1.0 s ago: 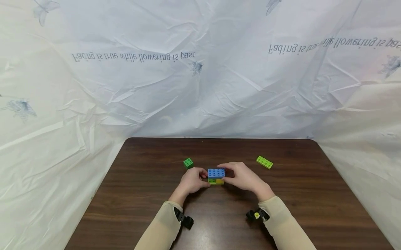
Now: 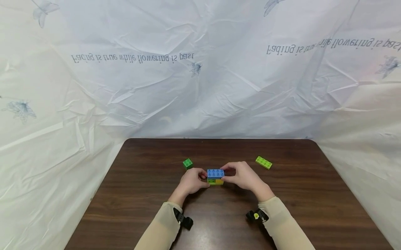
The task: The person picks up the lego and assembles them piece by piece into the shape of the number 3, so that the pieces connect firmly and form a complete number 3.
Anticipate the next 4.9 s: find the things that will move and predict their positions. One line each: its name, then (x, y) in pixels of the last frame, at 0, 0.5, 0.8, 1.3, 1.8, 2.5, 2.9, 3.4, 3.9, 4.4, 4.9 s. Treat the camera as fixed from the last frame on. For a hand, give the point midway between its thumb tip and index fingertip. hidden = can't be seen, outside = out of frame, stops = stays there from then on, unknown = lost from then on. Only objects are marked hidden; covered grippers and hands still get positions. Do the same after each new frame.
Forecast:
left hand: (210, 183) (210, 184) (210, 184) (210, 184) (210, 183) (210, 184) (210, 183) (207, 176) (202, 169) (195, 159) (190, 160)

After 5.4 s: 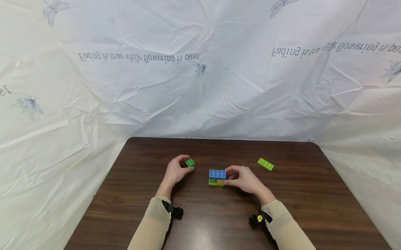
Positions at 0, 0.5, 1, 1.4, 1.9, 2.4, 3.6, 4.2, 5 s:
green square lego brick: (190, 163) (190, 163) (190, 163) (190, 163) (189, 163) (190, 163) (204, 161) (209, 163) (214, 166)
left hand: (192, 163) (191, 165) (191, 165) (191, 165) (190, 164) (191, 163) (204, 162) (210, 164) (215, 166)

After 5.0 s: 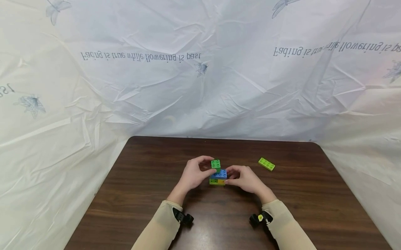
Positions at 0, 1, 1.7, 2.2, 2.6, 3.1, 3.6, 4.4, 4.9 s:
green square lego brick: (216, 165) (221, 168) stops
left hand: (217, 166) (222, 170) stops

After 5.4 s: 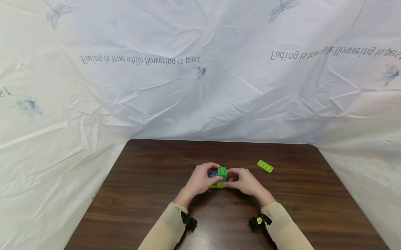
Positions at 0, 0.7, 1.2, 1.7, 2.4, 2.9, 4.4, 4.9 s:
left hand: (224, 174) (223, 175) (216, 175) (213, 177) stops
right hand: (225, 180) (225, 181) (225, 181) (225, 181) (225, 181) (225, 181) (244, 173) (263, 166)

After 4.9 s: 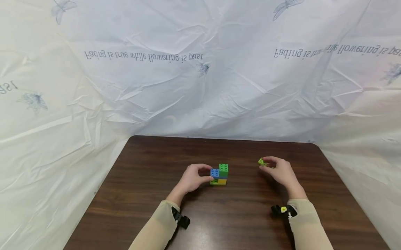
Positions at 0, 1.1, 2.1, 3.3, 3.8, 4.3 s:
right hand: (264, 164) (272, 166) (272, 168) (272, 168) (272, 168) (265, 167)

